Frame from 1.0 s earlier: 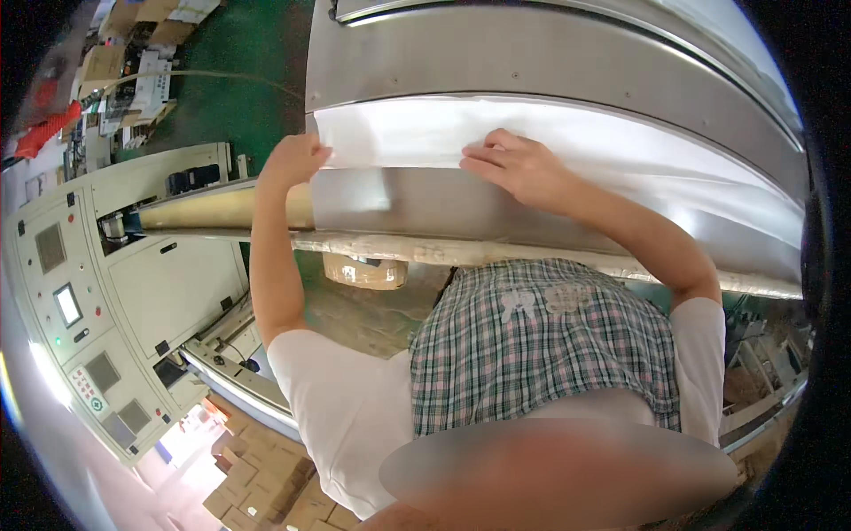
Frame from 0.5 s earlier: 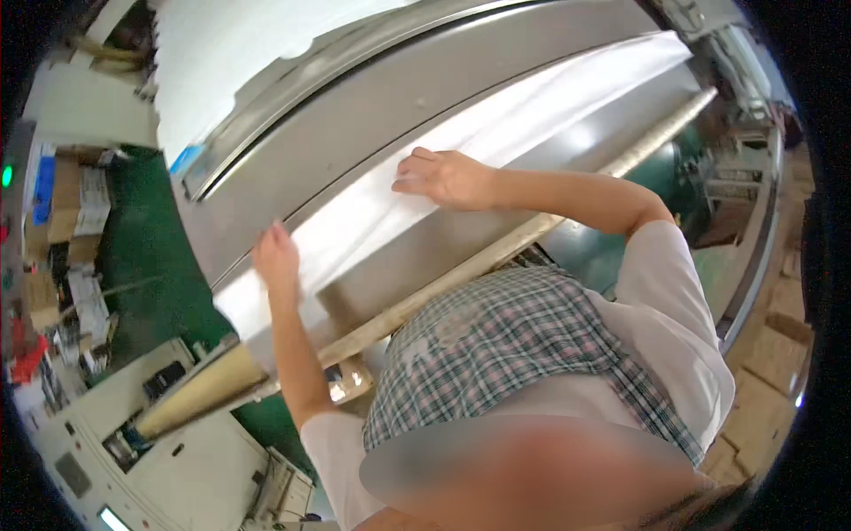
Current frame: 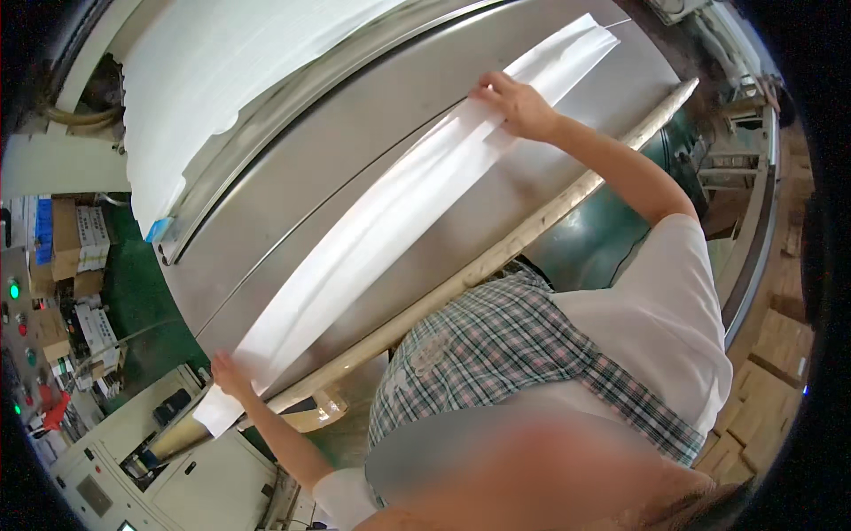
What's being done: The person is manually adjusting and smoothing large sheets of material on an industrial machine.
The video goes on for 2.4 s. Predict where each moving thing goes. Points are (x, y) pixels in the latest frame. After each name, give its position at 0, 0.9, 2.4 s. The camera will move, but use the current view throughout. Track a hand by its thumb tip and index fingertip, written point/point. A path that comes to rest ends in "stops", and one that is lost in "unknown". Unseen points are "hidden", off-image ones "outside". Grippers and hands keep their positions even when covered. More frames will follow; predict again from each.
long white folded sheet: (392, 212) (455, 153) (297, 355)
left hand: (225, 353)/(224, 355) (307, 270)/(277, 268) (358, 315)/(334, 310)
right hand: (503, 114)/(474, 94) (571, 30)/(569, 27) (418, 230)/(418, 222)

